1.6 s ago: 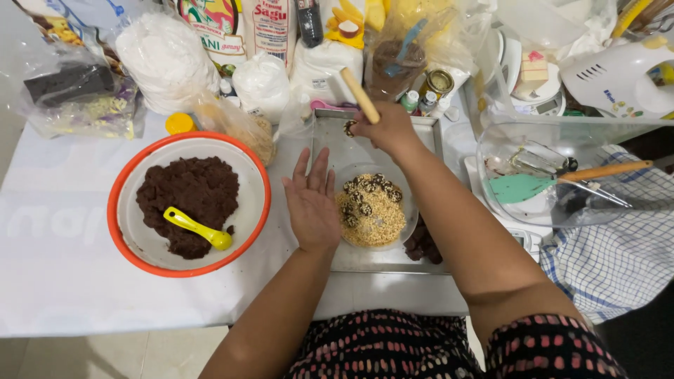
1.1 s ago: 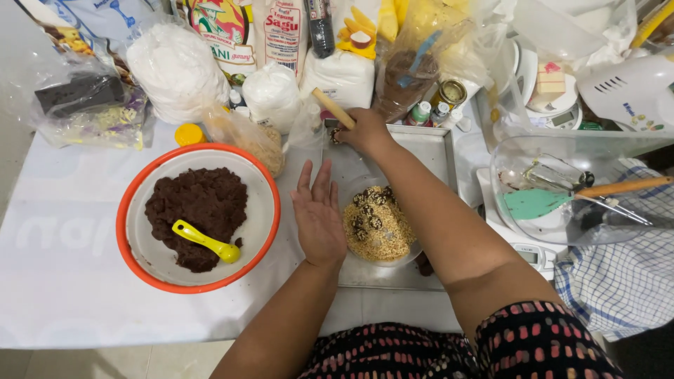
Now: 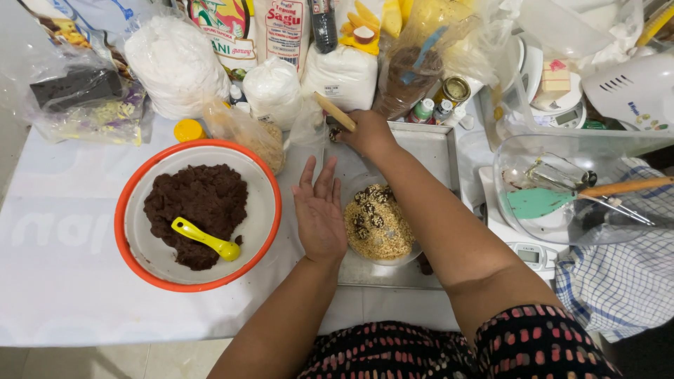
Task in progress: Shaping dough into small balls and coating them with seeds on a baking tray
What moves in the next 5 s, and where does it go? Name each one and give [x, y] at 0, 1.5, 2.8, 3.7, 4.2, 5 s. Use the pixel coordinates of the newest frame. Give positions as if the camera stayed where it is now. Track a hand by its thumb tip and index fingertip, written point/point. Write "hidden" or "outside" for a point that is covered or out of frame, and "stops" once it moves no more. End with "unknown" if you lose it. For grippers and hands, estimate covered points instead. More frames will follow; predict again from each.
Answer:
wooden stick: [335, 113] [398, 179] [454, 207] [462, 200] [468, 204] [456, 210]
seed-coated dough ball: [335, 134] [386, 194] stops
metal baking tray: [390, 202] [394, 204] [398, 232] stops
left hand: [292, 186]/[310, 157] [317, 200]/[313, 175] [342, 218]/[343, 215] [321, 240]/[322, 241] [336, 225]/[335, 222] [387, 242]/[375, 233]
right hand: [338, 138]/[343, 124] [411, 203]/[402, 184] [446, 212]/[445, 205] [446, 202]/[448, 197] [453, 209]/[454, 204] [444, 214]/[444, 208]

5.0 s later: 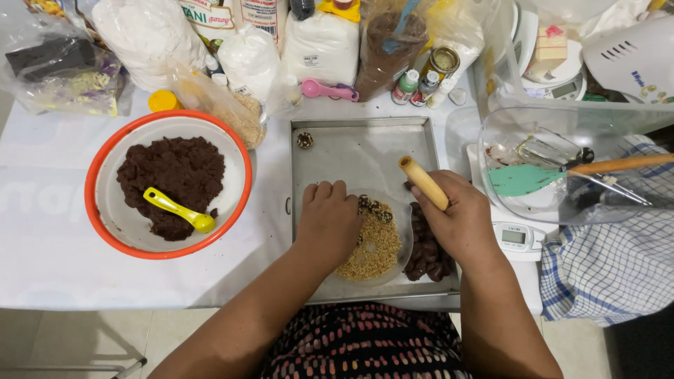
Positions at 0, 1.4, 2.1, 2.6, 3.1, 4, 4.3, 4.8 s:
wooden stick: [425, 183] [360, 302] [363, 300] [369, 289] [446, 269] [456, 237] [454, 246] [450, 247]
left hand: [359, 218]/[349, 209] [330, 170]/[384, 163] [334, 171]/[387, 165] [310, 162]/[360, 145] [325, 168]/[368, 155] [337, 166]/[387, 156] [334, 165]/[389, 155] [331, 165]/[390, 153]
right hand: [413, 188]/[413, 181] [338, 275]/[332, 230] [350, 274]/[335, 225] [361, 268]/[347, 222] [394, 241]/[386, 203] [388, 239]/[413, 223] [384, 241]/[409, 229] [377, 242]/[407, 230]

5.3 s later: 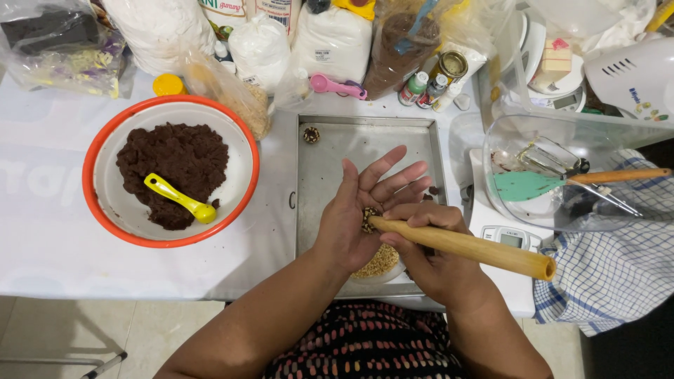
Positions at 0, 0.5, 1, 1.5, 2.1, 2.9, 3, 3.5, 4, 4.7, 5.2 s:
wooden stick: [463, 244] [448, 235] [515, 207] [390, 212] [387, 211] [388, 100] [356, 98] [320, 116] [337, 104] [421, 162] [454, 180]
seed-coated dough ball: [369, 219] [367, 218] [368, 217] [371, 219] [371, 221] [373, 136] [354, 133] [332, 134] stops
left hand: [347, 159]/[406, 151] [349, 158]/[401, 153] [339, 158]/[395, 143] [328, 159]/[391, 138] [327, 161]/[385, 141] [365, 214]/[375, 208] [371, 227]/[380, 219] [385, 231]/[393, 228] [384, 255]/[402, 232] [382, 260]/[426, 227] [319, 204]/[319, 180]
right hand: [390, 235]/[419, 227] [386, 232]/[405, 217] [454, 212]/[443, 202] [367, 239]/[378, 195] [364, 238]/[374, 192] [376, 135]/[379, 126] [354, 132]/[358, 119] [334, 135]/[337, 123] [359, 124]/[357, 115] [417, 176]/[419, 172] [438, 185]/[440, 180]

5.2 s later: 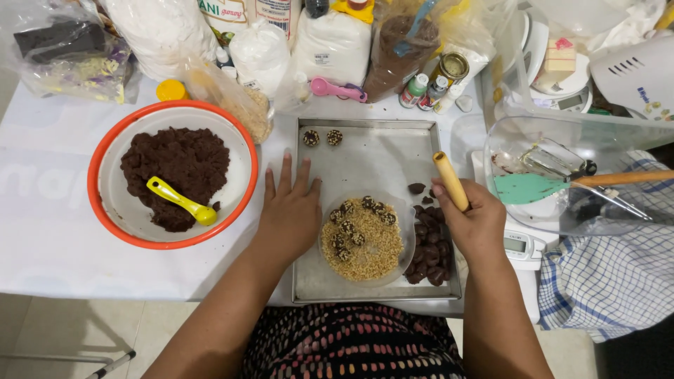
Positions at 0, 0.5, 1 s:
left hand: [316, 206]/[317, 183] [317, 201]/[343, 177] [325, 187]/[352, 186]

